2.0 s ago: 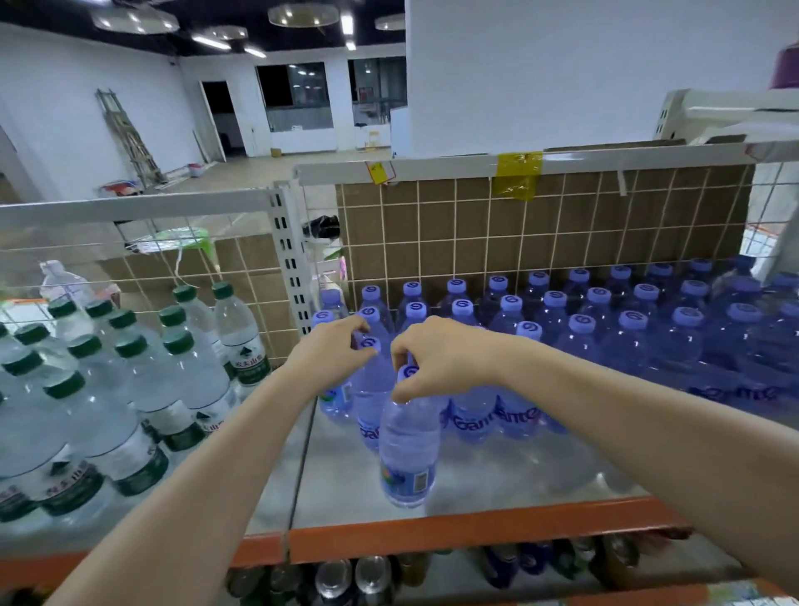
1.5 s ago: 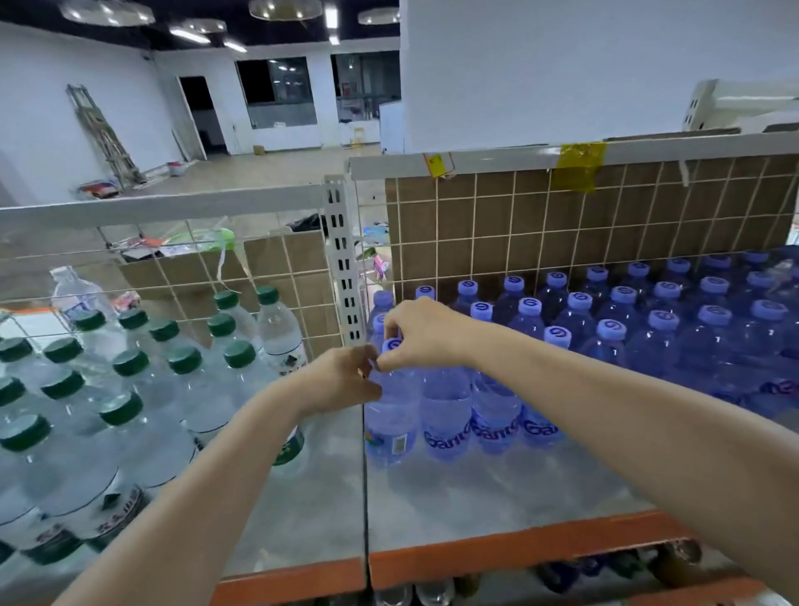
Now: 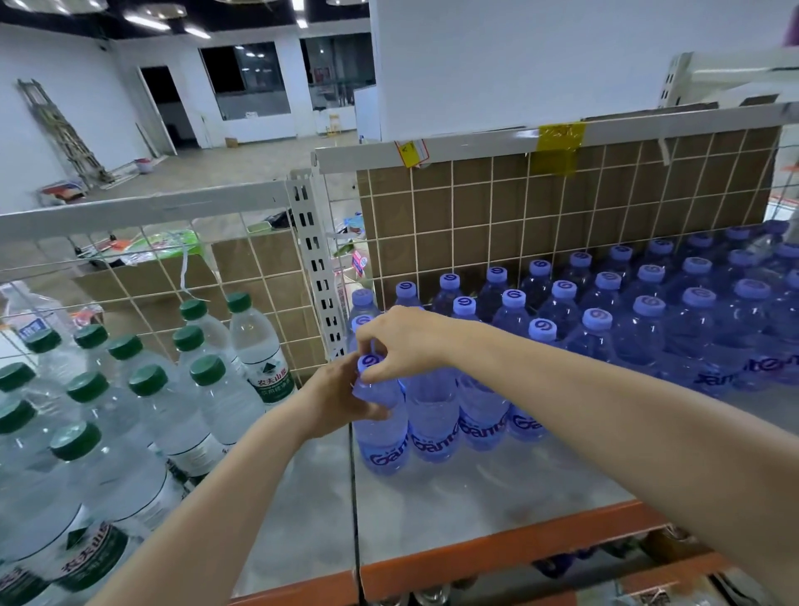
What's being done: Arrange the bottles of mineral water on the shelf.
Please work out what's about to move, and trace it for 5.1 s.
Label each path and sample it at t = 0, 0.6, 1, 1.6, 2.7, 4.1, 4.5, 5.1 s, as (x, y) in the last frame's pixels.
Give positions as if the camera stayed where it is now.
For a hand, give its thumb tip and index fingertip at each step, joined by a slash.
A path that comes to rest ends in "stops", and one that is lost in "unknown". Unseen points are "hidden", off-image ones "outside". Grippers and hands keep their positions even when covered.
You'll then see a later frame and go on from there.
green-capped water bottle: (258, 350) (258, 350) (258, 350) (258, 350) (246, 335) (287, 339) (282, 339) (265, 337)
green-capped water bottle: (233, 412) (233, 412) (233, 412) (233, 412) (221, 425) (289, 368) (278, 370) (269, 372)
left hand: (388, 405)/(386, 355) (387, 408)/(395, 344) (386, 407)/(368, 373) (268, 411)/(258, 416) (225, 389)/(220, 370) (295, 328)/(292, 322) (292, 331)/(286, 321) (197, 316)/(187, 312)
right hand: (359, 369)/(363, 353) (359, 371)/(366, 355) (369, 357)/(374, 335) (337, 386)/(340, 380) (230, 314)/(253, 296) (293, 298)/(282, 293) (277, 300)/(278, 293) (247, 280)/(254, 280)

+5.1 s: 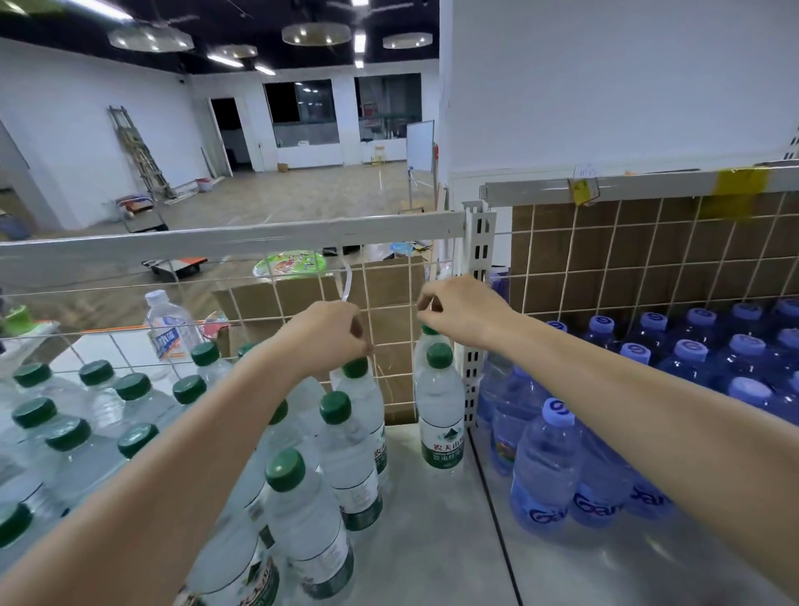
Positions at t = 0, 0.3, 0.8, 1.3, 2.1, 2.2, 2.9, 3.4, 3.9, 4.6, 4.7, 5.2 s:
green-capped water bottle: hidden hidden hidden (351, 370) (389, 377) (389, 377) (391, 374) (382, 362) (372, 350) stops
green-capped water bottle: (365, 415) (365, 414) (365, 414) (363, 413) (393, 416) stops
green-capped water bottle: (301, 399) (301, 399) (301, 399) (301, 399) (301, 399) (301, 399) (301, 399) (301, 399) (303, 408) (338, 370) stops
green-capped water bottle: hidden hidden hidden hidden hidden hidden hidden (282, 462) (276, 460) (309, 414) (313, 415) (343, 403)
left hand: (371, 344)/(357, 338) (375, 375)/(362, 355) (373, 383)/(361, 362) (372, 375)/(344, 367) (400, 373)/(387, 364) (402, 370)/(388, 367) (381, 338)/(365, 333) (306, 374)/(281, 359) (292, 432)/(285, 410) (324, 379)/(313, 365) (332, 380)/(321, 367) (361, 371)/(356, 357)
right hand: (418, 311)/(418, 310) (406, 353)/(427, 339) (410, 361)/(438, 346) (348, 343)/(336, 323) (382, 335)/(379, 324) (384, 331)/(380, 323) (386, 326)/(382, 317) (311, 361)/(312, 347) (285, 391)/(294, 369) (323, 344)/(335, 328) (328, 349)/(334, 331) (340, 329)/(336, 324)

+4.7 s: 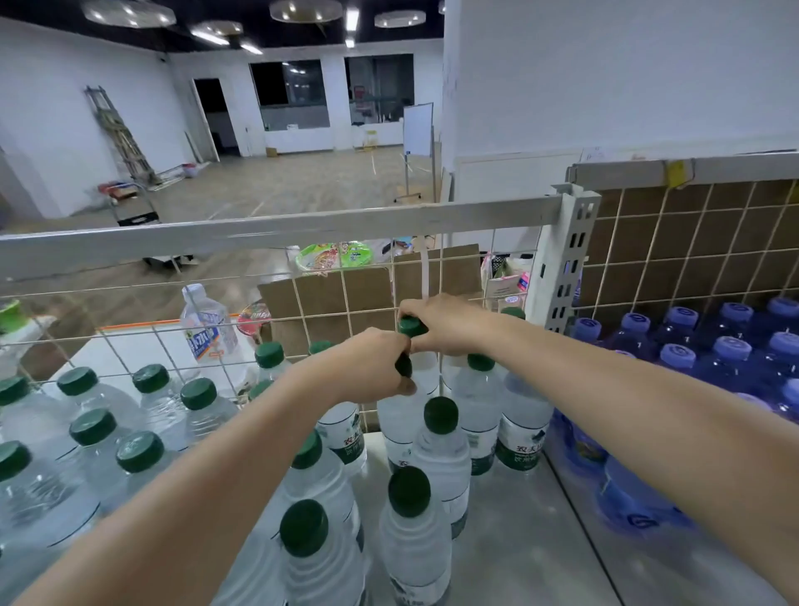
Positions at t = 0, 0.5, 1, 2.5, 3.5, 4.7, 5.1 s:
green-capped water bottle: (419, 375) (419, 377) (416, 356) stops
green-capped water bottle: (402, 422) (427, 407) (423, 417) stops
green-capped water bottle: (338, 412) (338, 412) (338, 412) (359, 388) (354, 386) (357, 362) (357, 362)
green-capped water bottle: (443, 465) (443, 465) (443, 465) (376, 432) (370, 432) (373, 421) (373, 421)
green-capped water bottle: (415, 547) (415, 547) (415, 547) (415, 547) (415, 547) (490, 536) (585, 490)
green-capped water bottle: (323, 491) (323, 491) (323, 491) (323, 491) (323, 491) (373, 490) (495, 500)
left hand: (418, 383)/(405, 368) (447, 372)/(433, 355) (424, 357)/(386, 359) (362, 347)/(363, 340) (356, 349)/(344, 323) (388, 429)/(366, 424) (513, 438)/(486, 427)
right hand: (401, 348)/(404, 328) (413, 325)/(402, 320) (401, 327)/(399, 319) (349, 395)/(368, 380) (351, 374)/(368, 352) (448, 459)/(495, 444) (539, 416)/(588, 408)

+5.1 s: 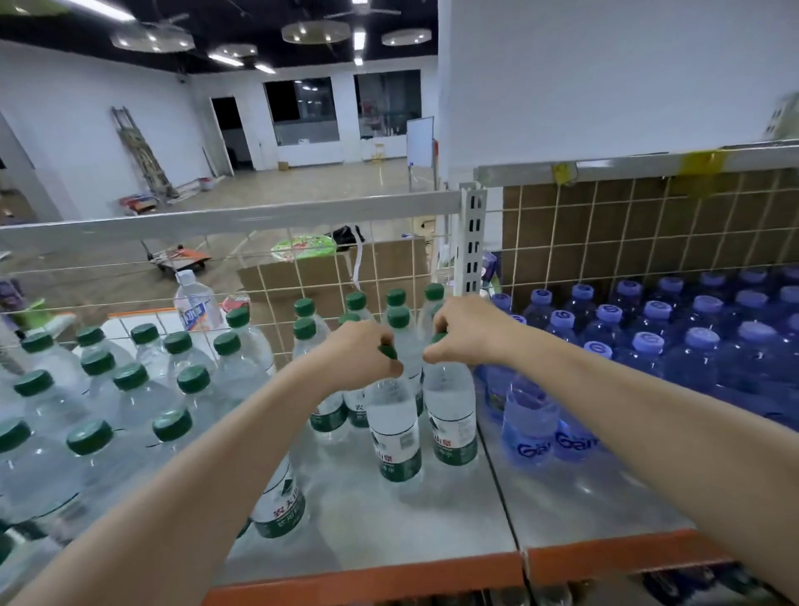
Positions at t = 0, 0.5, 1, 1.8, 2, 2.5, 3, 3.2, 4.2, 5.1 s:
green-capped water bottle: (449, 402) (455, 389) (456, 391) (438, 378) stops
green-capped water bottle: (393, 419) (408, 399) (410, 399) (399, 396) stops
green-capped water bottle: (272, 487) (272, 487) (272, 487) (270, 471) (274, 467) (359, 420) (367, 405) (366, 406) (361, 413) (361, 413)
green-capped water bottle: hidden hidden hidden (212, 482) (218, 477) (303, 425) (320, 409) (319, 411) (315, 417) (315, 417)
green-capped water bottle: (252, 350) (252, 350) (252, 350) (252, 350) (252, 350) (252, 350) (252, 350) (252, 350) (252, 350) (209, 352)
green-capped water bottle: (241, 379) (241, 379) (241, 379) (241, 379) (241, 379) (241, 379) (241, 379) (241, 379) (241, 379) (217, 375)
left hand: (401, 367)/(385, 361) (414, 355)/(402, 350) (414, 360)/(389, 337) (197, 433)/(171, 415) (199, 441)/(186, 426) (290, 383)/(280, 374) (322, 368)/(306, 357) (320, 370)/(303, 361) (218, 333)/(202, 337) (244, 327)/(245, 318)
right hand: (425, 353)/(454, 342) (439, 341)/(450, 334) (428, 348)/(450, 328) (205, 438)/(229, 409) (218, 434)/(237, 416) (319, 378)/(342, 371) (342, 355)/(355, 349) (345, 360)/(358, 356) (276, 340)/(291, 338) (213, 356)/(239, 340)

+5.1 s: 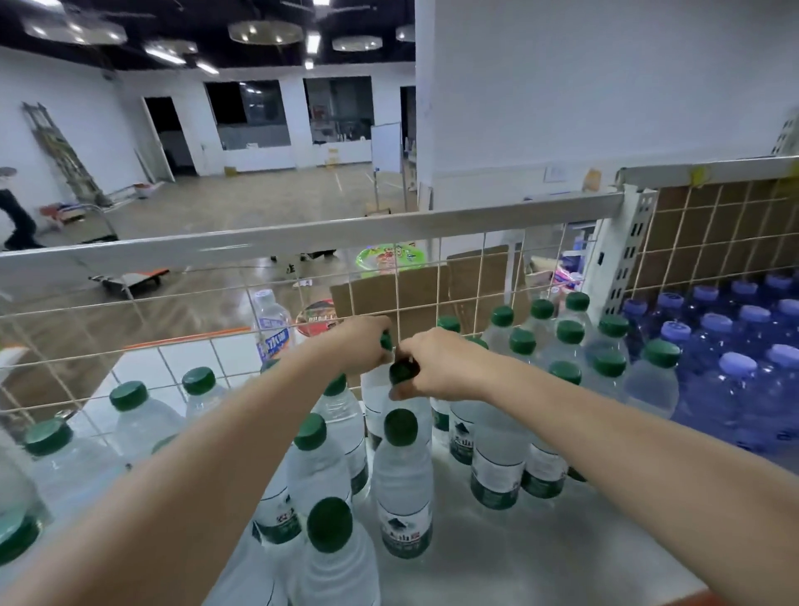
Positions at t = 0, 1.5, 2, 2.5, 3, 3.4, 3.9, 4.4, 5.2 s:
green-capped water bottle: (381, 390) (437, 396) (437, 396) (437, 396) (437, 396) hidden hidden hidden hidden
green-capped water bottle: (409, 419) (423, 421) (418, 396) stops
green-capped water bottle: (403, 487) (403, 487) (405, 484) (447, 460) stops
green-capped water bottle: (321, 481) (321, 481) (321, 489) (331, 477) (357, 491) (358, 491) (404, 482) (396, 464) (399, 477)
left hand: (392, 355)/(387, 345) (362, 355)/(356, 356) (343, 451)/(308, 438) (356, 440)/(327, 423) (372, 445)/(338, 429) (365, 447)/(349, 432) (412, 437)/(400, 423) (397, 421)/(399, 394) (402, 421)/(379, 412)
right hand: (386, 395)/(397, 371) (394, 363)/(400, 352) (384, 451)/(408, 423) (432, 422)/(451, 398) (426, 416)/(445, 391) (333, 380)/(322, 351) (340, 371)/(328, 359) (344, 378)/(327, 366) (340, 383)/(337, 363)

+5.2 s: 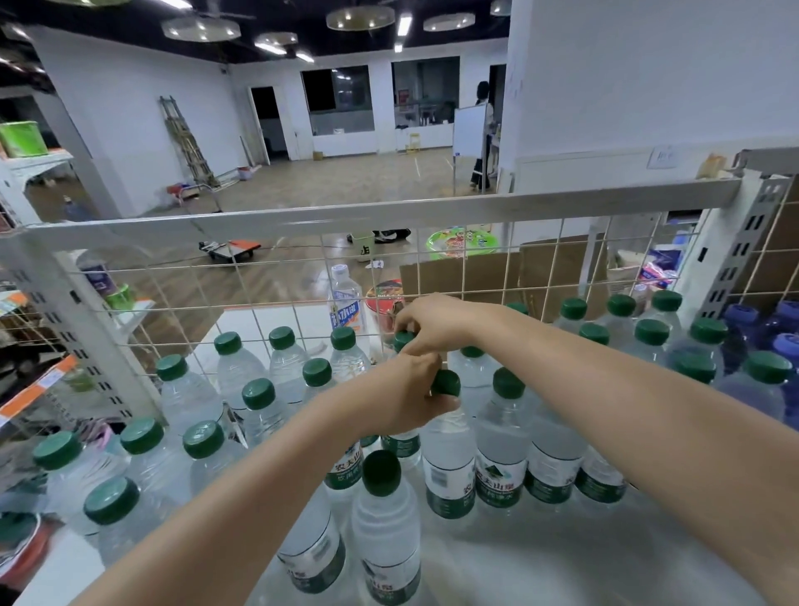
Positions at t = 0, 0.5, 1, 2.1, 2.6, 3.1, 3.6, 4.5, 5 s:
green-capped water bottle: (401, 400) (401, 403) (402, 398) (424, 357) (427, 361) (431, 365) hidden hidden hidden
green-capped water bottle: (333, 431) (333, 431) (333, 431) (425, 405) stops
green-capped water bottle: (353, 381) (353, 381) (353, 381) (353, 381) (353, 381) (353, 381) (353, 381) (336, 386) (361, 372)
green-capped water bottle: (292, 374) (292, 374) (292, 374) (292, 374) (292, 374) (292, 374) (296, 394) (310, 387) (339, 377)
left hand: (456, 396)/(434, 385) (464, 421)/(437, 398) (334, 377)/(316, 366) (440, 355)/(433, 333) (432, 358)/(415, 345) (364, 346)/(348, 353) (281, 349)/(275, 329) (315, 349)/(307, 334) (342, 337)/(340, 323)
right hand: (400, 354)/(400, 337) (393, 364)/(392, 347) (393, 360)/(402, 343) (408, 321)/(418, 316) (421, 319)/(421, 307) (402, 326)/(403, 325) (352, 348)/(355, 324) (348, 343)/(372, 333) (367, 329)/(388, 317)

